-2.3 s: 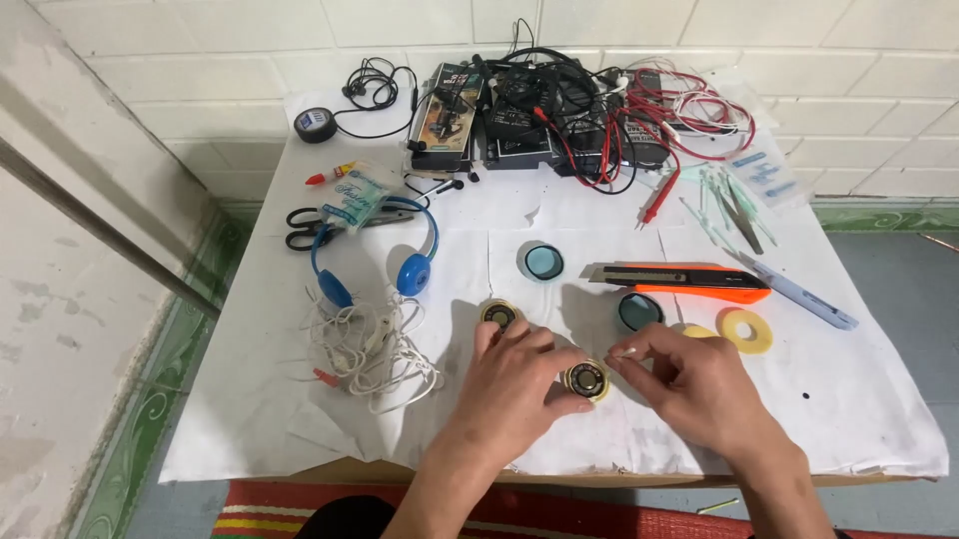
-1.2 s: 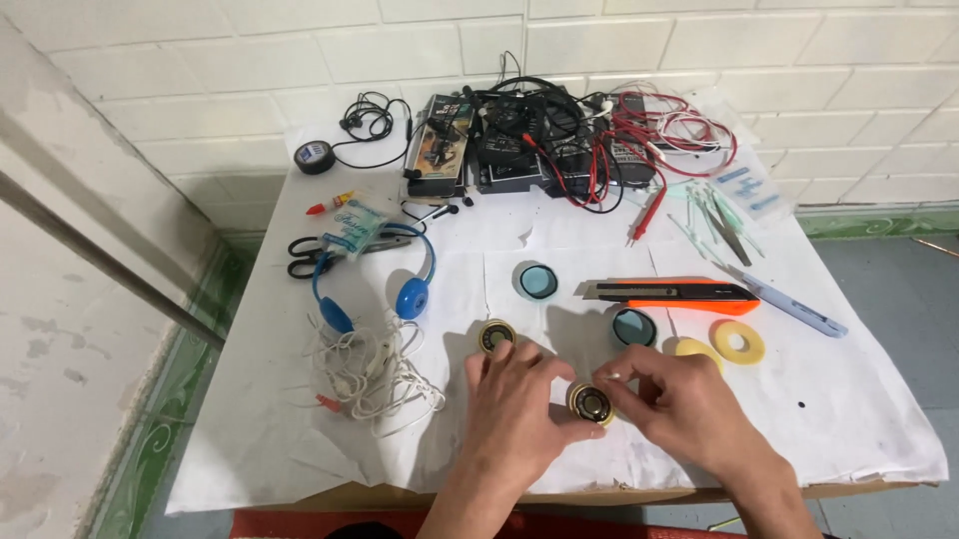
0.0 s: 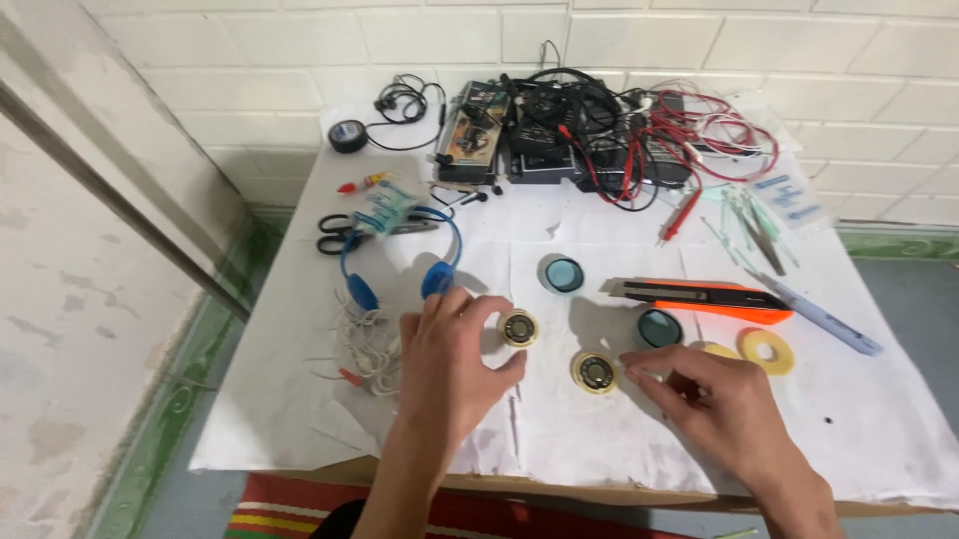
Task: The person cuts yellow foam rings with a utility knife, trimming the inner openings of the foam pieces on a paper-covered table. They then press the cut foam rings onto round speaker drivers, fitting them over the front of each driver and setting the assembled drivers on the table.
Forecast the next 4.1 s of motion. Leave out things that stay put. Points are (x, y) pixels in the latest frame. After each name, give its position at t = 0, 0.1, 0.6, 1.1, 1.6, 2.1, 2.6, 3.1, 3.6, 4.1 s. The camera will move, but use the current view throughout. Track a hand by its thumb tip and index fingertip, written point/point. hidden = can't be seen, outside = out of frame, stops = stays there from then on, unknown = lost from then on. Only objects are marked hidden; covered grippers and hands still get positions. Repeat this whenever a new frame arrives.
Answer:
round gold-rimmed speaker driver: (518, 328) (518, 328) (551, 375) (564, 389) (563, 388) (555, 383) (546, 353) (544, 342) stops
blue disc with black rim: (659, 328) (659, 328) (659, 328) (659, 328) (659, 328) (659, 328) (659, 328) (658, 329) (650, 322) (697, 335)
cotton swab: (641, 370) (637, 377) (609, 357) (611, 365) (595, 366) (580, 391) (685, 324) (696, 325) (696, 316) (710, 313)
left hand: (516, 357)/(507, 314) (537, 361)/(497, 314) (555, 393)/(546, 365) (563, 414)/(560, 374) (564, 415)/(563, 373) (566, 415)/(554, 377) (551, 368)/(541, 328) (641, 320)/(619, 326) (618, 324)/(611, 321) (566, 296)/(535, 264)
right hand: (642, 388)/(630, 367) (629, 391)/(618, 370) (611, 376)/(599, 356) (613, 389)/(598, 371) (597, 382)/(586, 363) (580, 409)/(562, 395) (680, 340)/(677, 314) (682, 335)/(671, 326) (687, 331)/(675, 307) (703, 328)/(701, 297)

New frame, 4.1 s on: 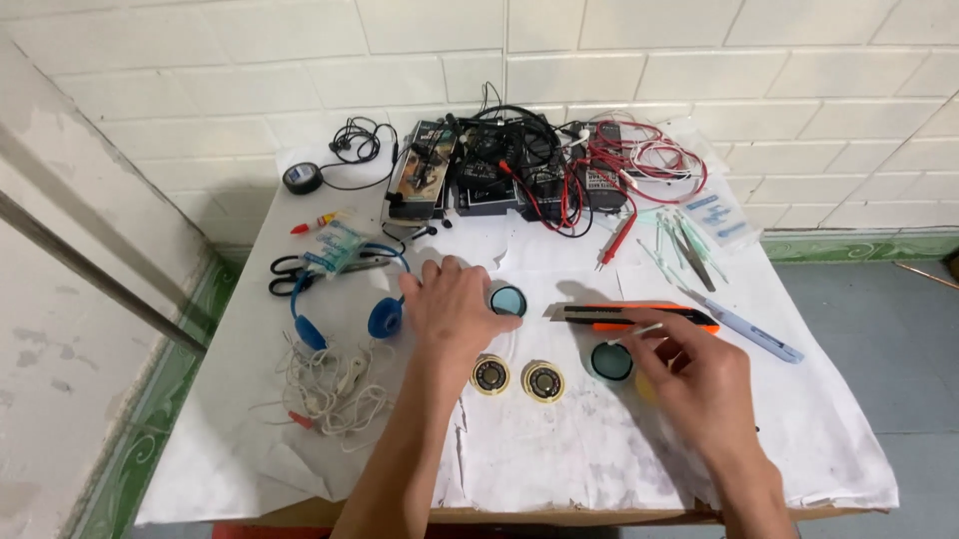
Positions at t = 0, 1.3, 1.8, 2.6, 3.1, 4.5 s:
round gold-rimmed speaker driver: (542, 382) (542, 382) (542, 382) (542, 382) (526, 362) (527, 332)
round gold-rimmed speaker driver: (490, 374) (490, 374) (490, 374) (490, 374) (478, 345) (490, 320)
blue disc with black rim: (506, 302) (563, 364) (488, 276) stops
blue disc with black rim: (610, 359) (610, 359) (612, 355) (530, 289) (539, 292) (539, 292)
cotton swab: (635, 334) (610, 364) (622, 364) (534, 295) hidden (599, 269)
left hand: (513, 324)/(481, 296) (564, 408)/(553, 345) (490, 418)/(471, 337) (479, 398)/(473, 345) (477, 365)/(470, 329) (542, 451)/(534, 396)
right hand: (629, 349)/(627, 319) (600, 382)/(596, 375) (645, 389)/(642, 382) (547, 314)/(564, 307) (540, 370)/(562, 366) (602, 281)/(600, 269)

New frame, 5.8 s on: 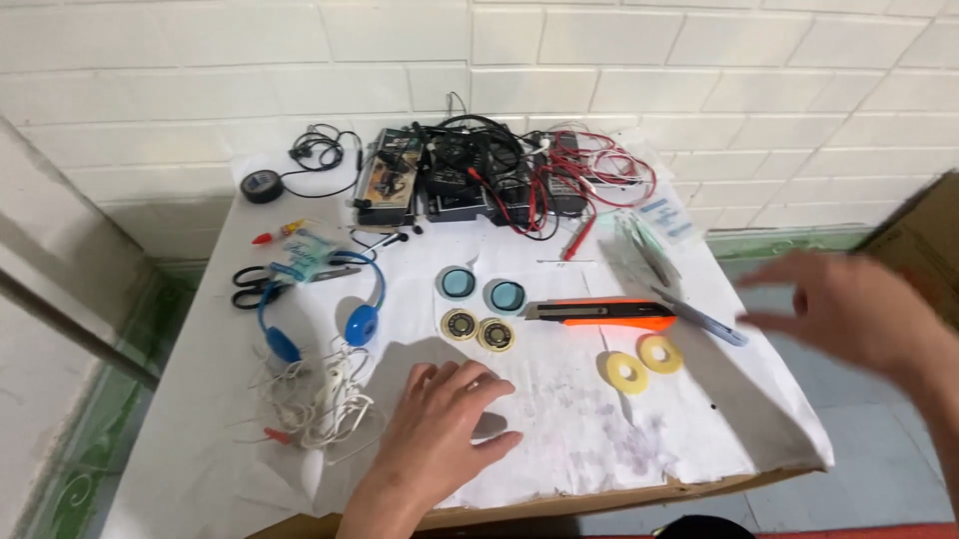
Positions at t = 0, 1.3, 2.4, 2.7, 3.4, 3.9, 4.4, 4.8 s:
yellow foam ring: (625, 373) (480, 392) (474, 386) (481, 400) (481, 400) (481, 400) (481, 400) (472, 398)
yellow foam ring: (658, 353) (660, 368) (535, 369) (527, 382) stops
light blue toothbrush: (700, 317) (700, 317) (700, 317) (700, 317) (700, 317) (700, 317) (632, 308) (591, 326)
left hand: (512, 438)/(505, 395) (484, 411)/(469, 375) (486, 408)/(459, 367) (509, 538)/(468, 435) outside/(456, 460) outside/(459, 517) outside/(489, 501) (494, 432)/(460, 375)
right hand: (751, 326)/(747, 290) (665, 386)/(672, 364) (534, 386)/(532, 350) (709, 383)/(705, 351) (826, 512)/(788, 430) (726, 342)/(734, 321) (653, 325)/(644, 291) (620, 336)/(600, 347)

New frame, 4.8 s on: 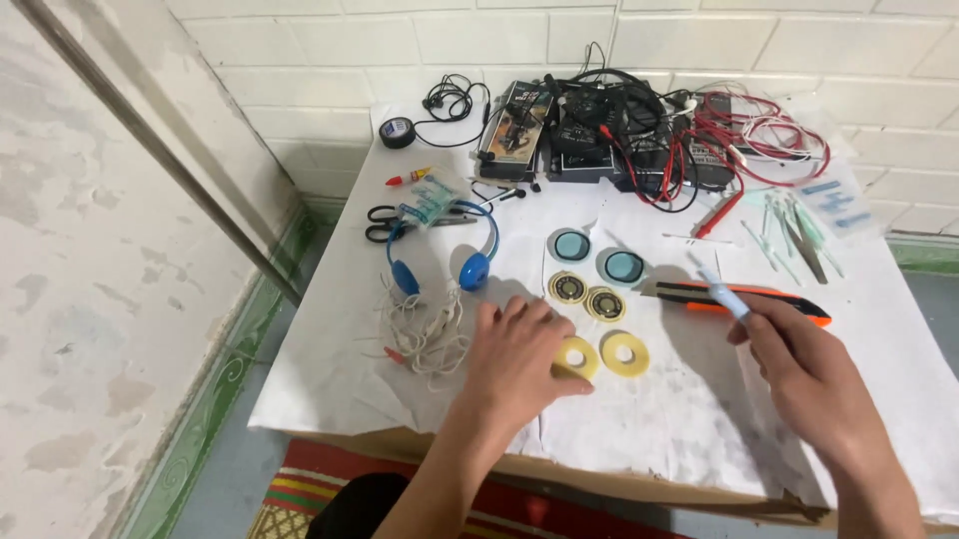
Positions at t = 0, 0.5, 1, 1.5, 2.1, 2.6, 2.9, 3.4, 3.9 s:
yellow foam ring: (575, 358) (598, 341) (620, 328) (615, 309) (601, 297) (584, 293) (603, 320) (611, 310) (586, 282)
light blue toothbrush: (731, 301) (724, 293) (704, 282) (692, 287) (640, 322) (615, 325) (652, 314) (676, 313) (649, 325)
left hand: (593, 394)/(565, 334) (600, 361)/(605, 312) (615, 340)/(630, 317) (612, 315)/(620, 302) (582, 301)/(599, 292) (562, 296)/(578, 286) (593, 326)/(601, 312) (600, 329)/(597, 313) (572, 291)/(574, 294)
right hand: (756, 323)/(727, 332) (749, 328)/(735, 318) (722, 319)/(725, 297) (723, 326)/(735, 289) (663, 368)/(659, 319) (628, 375)/(615, 327) (660, 360)/(656, 317) (681, 363)/(685, 320) (651, 369)/(646, 339)

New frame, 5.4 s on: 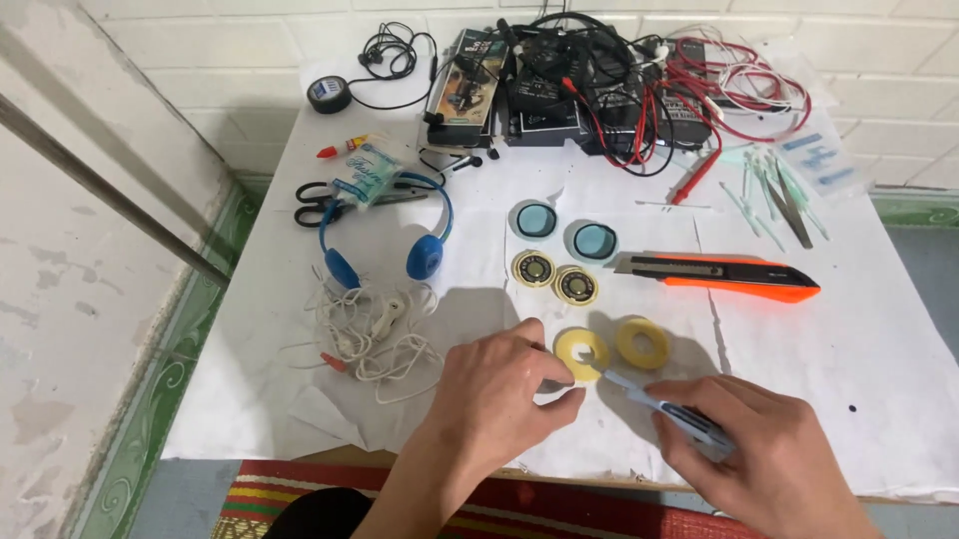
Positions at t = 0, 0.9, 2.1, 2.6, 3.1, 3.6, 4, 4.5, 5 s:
yellow foam ring: (580, 353) (584, 351) (589, 331) (598, 335) (600, 338) (575, 331) (579, 332) (576, 333) (572, 344)
light blue toothbrush: (653, 401) (662, 404) (658, 380) (665, 381) (697, 377) (666, 384) stops
left hand: (573, 392)/(562, 387) (572, 398)/(569, 390) (557, 362)/(581, 355) (585, 383)/(588, 362) (582, 383)/(582, 370) (575, 384)/(576, 364) (571, 382)/(578, 367) (571, 381)/(578, 367) (558, 357)/(561, 362)
right hand: (666, 441)/(656, 403) (673, 445)/(655, 402) (664, 413)/(658, 375) (666, 411)/(660, 379) (700, 410)/(693, 369) (666, 415)/(655, 378) (667, 417)/(657, 379) (665, 417)/(654, 376) (664, 422)/(651, 385)

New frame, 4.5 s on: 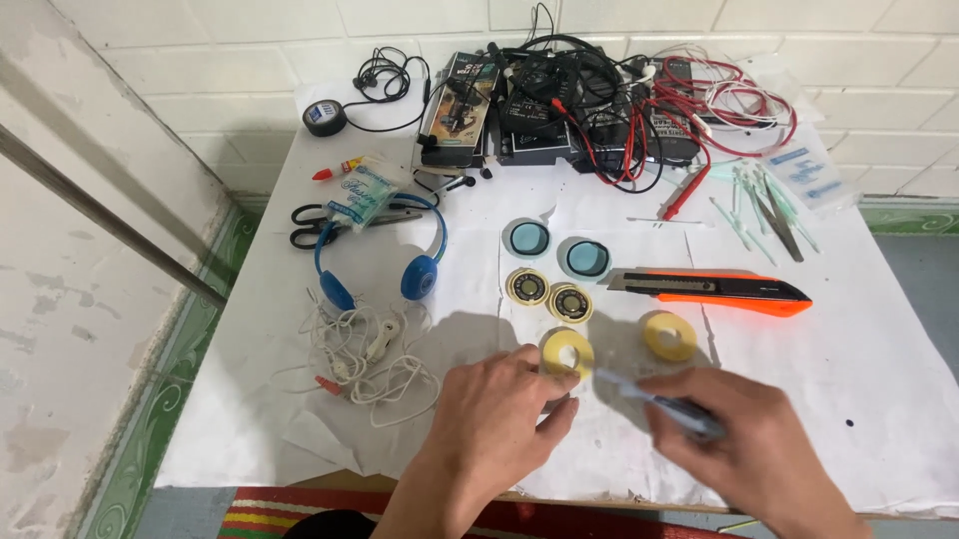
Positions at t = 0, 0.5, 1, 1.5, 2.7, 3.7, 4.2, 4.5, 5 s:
yellow foam ring: (568, 353) (563, 365) (566, 368) (568, 369) (570, 369) (588, 369) (581, 358) (573, 359) (568, 365)
light blue toothbrush: (659, 401) (653, 404) (654, 408) (661, 408) (674, 411) (685, 409) (672, 406) (660, 395) (660, 406)
left hand: (563, 402)/(570, 387) (550, 378)/(553, 383) (557, 384)/(539, 377) (547, 385)/(544, 377) (567, 404)/(567, 394) (563, 409)/(571, 404) (573, 413)/(586, 386) (561, 412)/(571, 389) (561, 417)/(560, 407)
right hand: (659, 437)/(646, 395) (657, 442)/(644, 404) (660, 447)/(646, 411) (664, 442)/(651, 402) (671, 438)/(656, 404) (691, 442)/(675, 404) (684, 438)/(672, 402) (669, 429)/(655, 396) (663, 437)/(646, 399)

